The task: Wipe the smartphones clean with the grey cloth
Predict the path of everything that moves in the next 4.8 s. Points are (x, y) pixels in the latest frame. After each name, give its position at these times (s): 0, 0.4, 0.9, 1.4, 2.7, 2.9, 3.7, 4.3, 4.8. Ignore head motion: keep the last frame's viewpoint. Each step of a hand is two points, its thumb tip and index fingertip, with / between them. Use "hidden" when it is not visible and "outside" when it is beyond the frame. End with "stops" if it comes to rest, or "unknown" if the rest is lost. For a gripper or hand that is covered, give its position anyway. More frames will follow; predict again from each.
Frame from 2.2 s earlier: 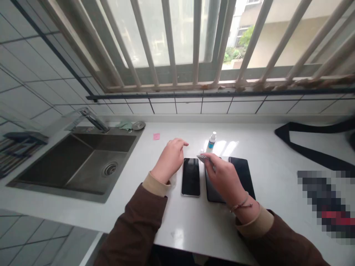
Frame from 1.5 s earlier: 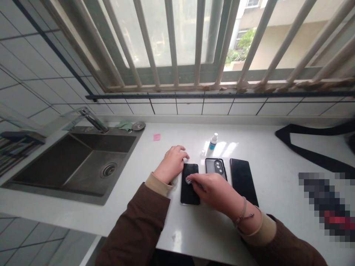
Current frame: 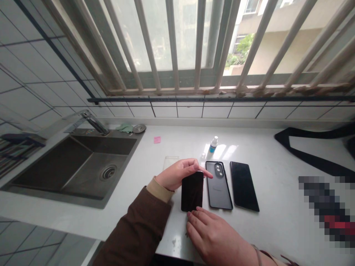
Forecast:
grey cleaning cloth: (188, 225) (191, 215) (189, 174) (193, 198) (216, 164) (209, 173) (229, 167) (205, 178) (210, 200)
smartphone with pale edges: (192, 191) (191, 189) (195, 195) (191, 183) (211, 189) (209, 183) (205, 181) (202, 179) (201, 175)
left hand: (200, 164)/(199, 173) (187, 148)/(197, 161) (187, 153)/(196, 161) (180, 149)/(189, 154) (207, 166)/(227, 200) (204, 163)/(225, 180) (203, 163)/(224, 184) (201, 163)/(216, 173) (198, 160)/(216, 173)
right hand: (191, 233)/(185, 227) (199, 220)/(189, 220) (194, 184)/(184, 176) (199, 213)/(187, 205) (223, 174)/(212, 161) (216, 183)/(203, 171) (237, 167)/(229, 156) (214, 188)/(200, 178) (221, 198)/(207, 189)

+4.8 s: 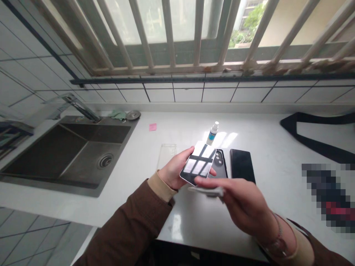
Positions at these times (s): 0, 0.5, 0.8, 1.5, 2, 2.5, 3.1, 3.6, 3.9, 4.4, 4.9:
grey cleaning cloth: (208, 191) (210, 157) (192, 201) (212, 159) (191, 212) (208, 160) (214, 216) (210, 162) (194, 188) (205, 164) (211, 158)
smartphone with pale edges: (198, 164) (198, 171) (198, 163) (201, 180) (203, 171) (200, 180) (201, 175) (200, 180) (202, 171) (199, 176) (200, 174)
left hand: (195, 148)/(215, 161) (197, 150)/(215, 166) (196, 149)/(214, 160) (198, 149)/(223, 163) (195, 145)/(222, 163) (198, 149)/(224, 169) (195, 146)/(219, 159) (197, 148)/(223, 166) (195, 147)/(219, 158) (196, 147)/(221, 162) (197, 147)/(220, 164)
right hand: (220, 189)/(204, 181) (219, 168)/(208, 157) (206, 205)/(189, 199) (219, 171)/(207, 157) (209, 217)/(188, 212) (218, 169)/(205, 158) (224, 213)/(206, 213) (216, 173)/(205, 161) (204, 203)/(188, 196) (214, 177)/(202, 166) (220, 171)/(208, 158)

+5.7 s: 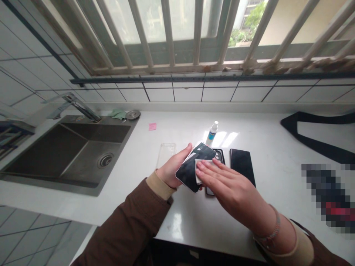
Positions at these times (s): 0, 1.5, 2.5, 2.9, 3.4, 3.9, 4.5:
grey cleaning cloth: (202, 171) (198, 166) (199, 164) (197, 168) (190, 174) (202, 156) (209, 153)
smartphone with pale edges: (196, 167) (199, 167) (201, 170) (200, 169) (199, 166) (200, 174) (199, 171)
left hand: (193, 146)/(214, 159) (193, 145)/(216, 156) (194, 146)/(217, 153) (192, 145)/(214, 150) (191, 144)/(213, 149) (195, 147)/(218, 151) (196, 147)/(218, 166)
right hand: (212, 183)/(196, 174) (195, 201)/(191, 166) (195, 209)/(192, 166) (195, 214)/(190, 167) (195, 227)/(185, 175) (200, 200)/(198, 158) (210, 184)/(208, 150)

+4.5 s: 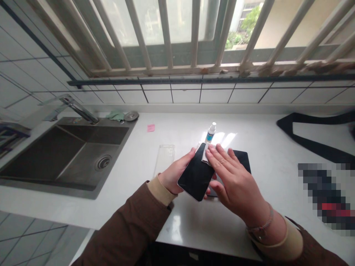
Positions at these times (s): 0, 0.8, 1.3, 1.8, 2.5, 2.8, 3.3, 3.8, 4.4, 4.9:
grey cleaning cloth: (207, 154) (195, 199) (195, 194) (196, 192) (195, 192) (195, 191) (196, 193) (208, 208) (206, 198) (212, 175)
smartphone with pale edges: (197, 172) (180, 147) (154, 157) (159, 161) (165, 164) stops
left hand: (194, 148)/(216, 167) (173, 133)/(191, 134) (160, 151)/(163, 147) (162, 155)/(162, 155) (159, 151)/(161, 160) (161, 159)/(152, 157) (176, 176)/(158, 159) (197, 164)/(190, 166) (202, 163)/(202, 166) (218, 163)/(215, 169)
right hand: (209, 185)/(207, 152) (207, 202)/(192, 197) (208, 198)/(194, 192) (207, 196)/(195, 191) (205, 195)/(194, 190) (205, 197)/(195, 191) (206, 198)/(194, 192) (217, 213)/(204, 204) (216, 203)/(205, 196) (218, 173)/(209, 167)

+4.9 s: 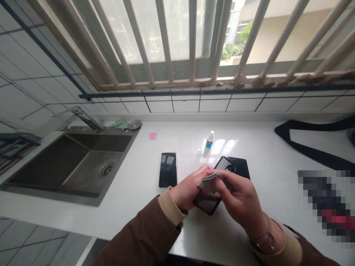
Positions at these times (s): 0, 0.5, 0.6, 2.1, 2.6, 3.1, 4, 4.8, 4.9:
grey cleaning cloth: (210, 183) (235, 155) (218, 158) (201, 178) (200, 189) (206, 164) (218, 156) (199, 189) (200, 188)
black-rimmed translucent phone case: (215, 186) (212, 187) (211, 189) (204, 175) (201, 171) (205, 177) (205, 178) (193, 163) (194, 164)
left hand: (216, 170)/(214, 177) (207, 163)/(226, 172) (207, 164)/(225, 170) (200, 159)/(214, 166) (194, 155)/(210, 161) (202, 158)/(214, 161) (201, 159)/(217, 163) (184, 150)/(200, 153) (185, 150)/(200, 153)
right hand: (215, 180)/(207, 174) (236, 157)/(230, 154) (225, 165)/(220, 154) (208, 183)/(199, 181) (207, 188)/(198, 189) (215, 172)/(204, 165) (225, 166)/(216, 155) (207, 192)/(196, 189) (208, 189)/(198, 187)

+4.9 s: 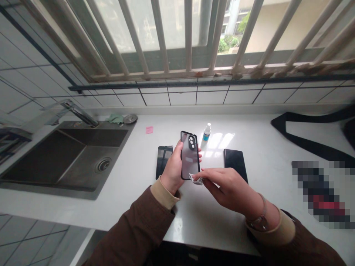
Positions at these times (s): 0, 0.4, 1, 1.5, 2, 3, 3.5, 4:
grey cleaning cloth: (196, 179) (216, 150) (201, 165) (200, 176) (221, 149) (220, 151) (223, 148) (219, 147)
black-rimmed translucent phone case: (190, 156) (201, 171) (197, 163) (192, 157) (200, 168) (204, 177) (203, 173) (207, 176)
left hand: (182, 143)/(197, 146) (201, 151)/(207, 151) (193, 146)/(198, 143) (186, 143)/(194, 146) (198, 148)/(210, 151) (214, 165)/(216, 169) (209, 158)/(215, 161) (205, 155)/(209, 166)
right hand: (204, 180)/(194, 178) (221, 155)/(214, 148) (207, 168)/(200, 169) (205, 175)/(199, 178) (225, 154)/(219, 148) (227, 154)/(220, 146) (224, 153)/(219, 146) (220, 152)/(217, 144)

